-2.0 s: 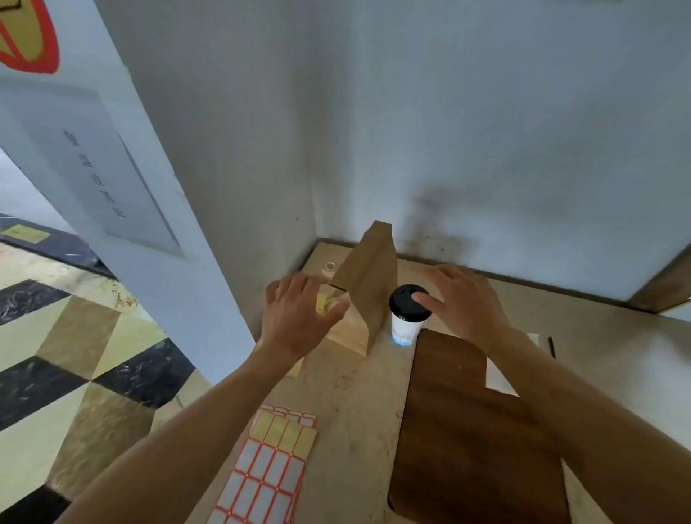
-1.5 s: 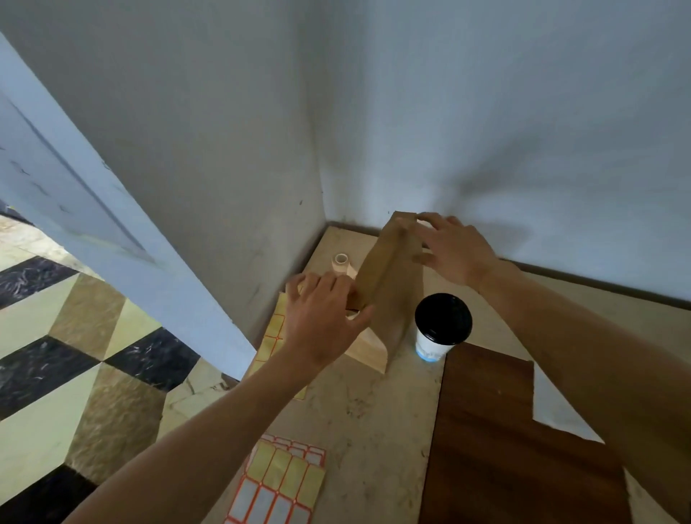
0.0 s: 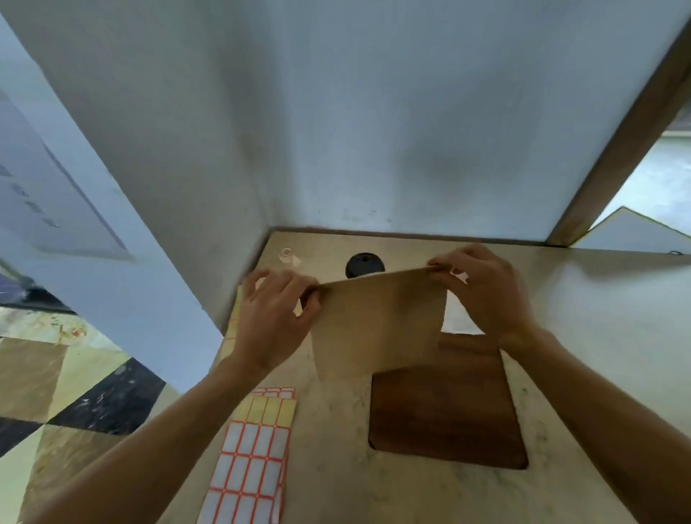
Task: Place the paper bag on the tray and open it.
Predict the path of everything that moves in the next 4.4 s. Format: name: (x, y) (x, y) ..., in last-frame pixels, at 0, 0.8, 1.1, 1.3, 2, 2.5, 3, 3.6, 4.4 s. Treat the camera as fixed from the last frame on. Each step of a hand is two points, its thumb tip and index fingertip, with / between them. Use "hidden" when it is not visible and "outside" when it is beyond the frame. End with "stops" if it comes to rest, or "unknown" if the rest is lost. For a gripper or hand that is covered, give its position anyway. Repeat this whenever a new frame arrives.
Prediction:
brown paper bag: (378, 322) (428, 408) (423, 407) (423, 403) (422, 402) (427, 403) (420, 403) (429, 391) (419, 382)
left hand: (313, 291)/(313, 289) (368, 367)/(372, 358) (370, 371)/(370, 356) (376, 365)/(373, 346) (380, 378)/(375, 356) (384, 382)/(378, 375) (385, 391)/(376, 381) (405, 413)/(406, 366) (372, 391)/(392, 335)
right hand: (435, 274)/(432, 262) (500, 397)/(492, 377) (487, 387)/(480, 366) (480, 374)/(471, 359) (468, 401)/(475, 369) (469, 372)/(477, 376) (420, 393)/(407, 376) (438, 430)/(425, 365) (419, 416)/(413, 328)

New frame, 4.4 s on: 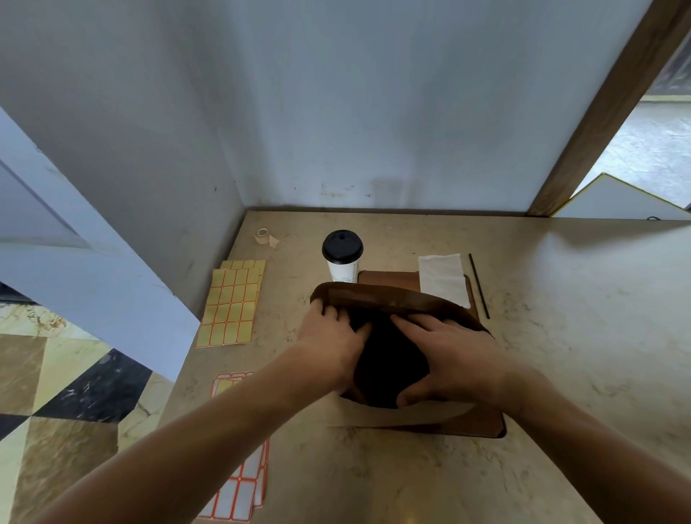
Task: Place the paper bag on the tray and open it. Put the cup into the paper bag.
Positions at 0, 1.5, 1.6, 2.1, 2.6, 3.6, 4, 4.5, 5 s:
brown paper bag: (395, 362) (384, 350) (384, 351) (387, 348) (383, 342) (375, 348) (366, 346) stops
white paper cup with black lid: (343, 257) (337, 259) (336, 259) (352, 226) (388, 225) hidden hidden hidden hidden
left hand: (348, 373)/(369, 315) (338, 367)/(365, 298) (336, 365)/(365, 298) (337, 364)/(371, 301) (328, 353)/(365, 310) (329, 361)/(353, 309) (328, 369)/(352, 300) (333, 378)/(350, 295) (334, 371)/(353, 293)
right hand: (393, 397)/(388, 308) (348, 275)/(325, 236) (348, 271)/(327, 237) (359, 239)/(351, 197) (393, 248)/(379, 168) (380, 362)/(355, 310) (356, 365)/(338, 338) (332, 367)/(324, 336) (331, 373)/(323, 324)

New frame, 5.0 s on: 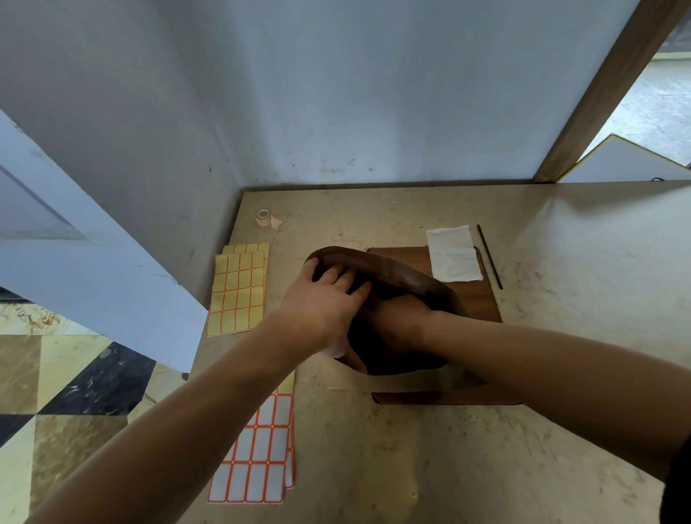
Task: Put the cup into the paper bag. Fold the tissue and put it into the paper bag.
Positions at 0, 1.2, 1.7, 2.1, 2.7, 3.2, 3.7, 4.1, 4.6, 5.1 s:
white tissue: (453, 253) (453, 253) (453, 253) (453, 253) (454, 254) (454, 256) (453, 253) (468, 215) (492, 181) (482, 183)
left hand: (362, 353)/(375, 271) (364, 349)/(376, 271) (444, 253)/(444, 234) (434, 234)/(432, 229) (439, 251)/(434, 243) (438, 250)/(434, 248) (434, 241)/(433, 242) (447, 191)/(449, 192) (460, 147)/(465, 151) (463, 177)/(442, 142)
right hand: (355, 355)/(342, 305) (440, 335)/(417, 280) (512, 263)/(505, 239) (502, 250)/(500, 238) (468, 253)/(465, 241) (466, 251)/(464, 250) (467, 242)/(466, 242) (493, 200)/(490, 201) (505, 169)/(495, 171) (501, 154)/(497, 161)

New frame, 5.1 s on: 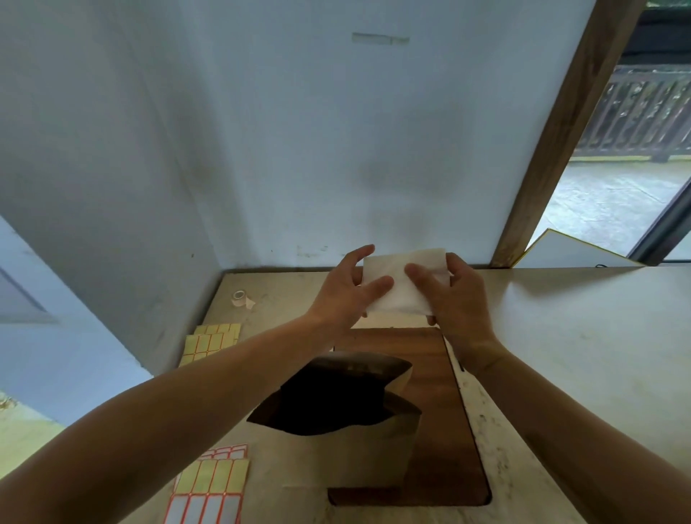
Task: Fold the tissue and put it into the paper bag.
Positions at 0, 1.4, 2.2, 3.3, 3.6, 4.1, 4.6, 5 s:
brown paper bag: (339, 419) (339, 419) (339, 419) (339, 419) (339, 419) (355, 424) (355, 416) (351, 405)
white tissue: (404, 281) (405, 280) (386, 284) (340, 322) (333, 345) (364, 406) (382, 422) hidden
left hand: (389, 275)/(375, 245) (370, 297)/(373, 290) (365, 261)/(367, 265) (312, 281)/(314, 302) (316, 305)/(315, 325) (316, 410)/(319, 389) (291, 436)/(328, 373) (292, 425)/(324, 372)
right hand: (412, 260)/(416, 263) (427, 297)/(413, 275) (399, 303)/(394, 277) (354, 316)/(353, 309) (329, 340)/(330, 338) (354, 388)/(357, 391) (360, 399)/(369, 405) (357, 408)/(364, 400)

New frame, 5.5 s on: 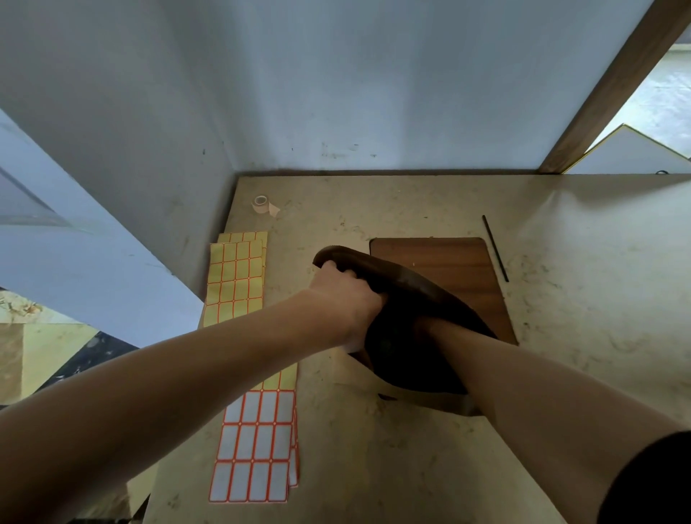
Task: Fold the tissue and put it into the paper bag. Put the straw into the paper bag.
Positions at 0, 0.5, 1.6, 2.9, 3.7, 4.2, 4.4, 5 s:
brown paper bag: (402, 331) (407, 323) (424, 320) (425, 306) (419, 317) (411, 326) (413, 328) (408, 323)
thin black straw: (494, 248) (494, 248) (494, 248) (486, 238) (498, 127) (433, 278) hidden hidden
left hand: (362, 335)/(382, 298) (365, 331)/(391, 292) (401, 345)/(433, 266) (393, 360)/(427, 266) (372, 324)/(413, 267) (363, 321)/(405, 272) (355, 317)/(400, 272) (355, 316)/(394, 271)

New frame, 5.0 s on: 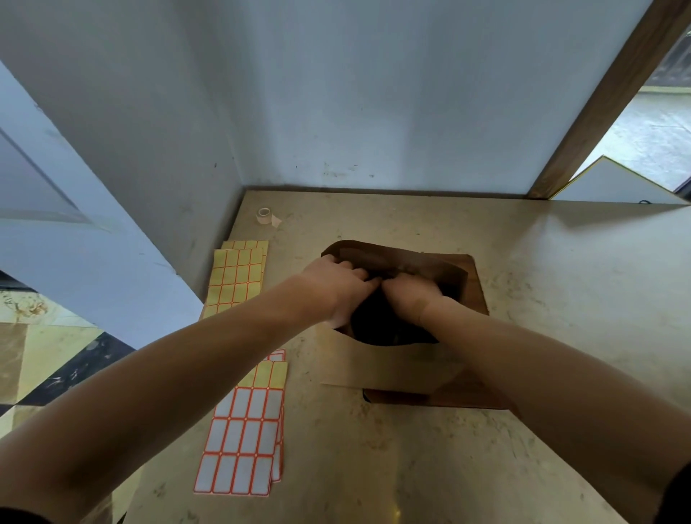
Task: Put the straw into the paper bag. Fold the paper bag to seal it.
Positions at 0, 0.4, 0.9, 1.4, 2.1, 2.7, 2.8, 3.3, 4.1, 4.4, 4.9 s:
brown paper bag: (389, 322) (391, 319) (391, 317) (394, 323) (389, 333) (392, 342) (393, 341) (381, 344) (385, 349) (384, 348) (402, 337)
left hand: (341, 314)/(379, 275) (347, 315)/(385, 269) (357, 316)/(390, 268) (370, 311)/(393, 269) (338, 343)/(336, 300) (342, 306)/(340, 292) (342, 300)/(344, 288) (345, 289)/(349, 293) (352, 315)/(348, 314) (325, 318)/(324, 316) (344, 303)/(346, 301)
right hand: (387, 290)/(384, 299) (390, 298)/(387, 303) (394, 300)/(391, 305) (411, 283)/(397, 284) (443, 348)/(438, 299) (442, 318)/(438, 289) (445, 311)/(434, 281) (416, 329)/(406, 305) (424, 322)/(415, 316) (448, 333)/(438, 323) (469, 310)/(461, 302)

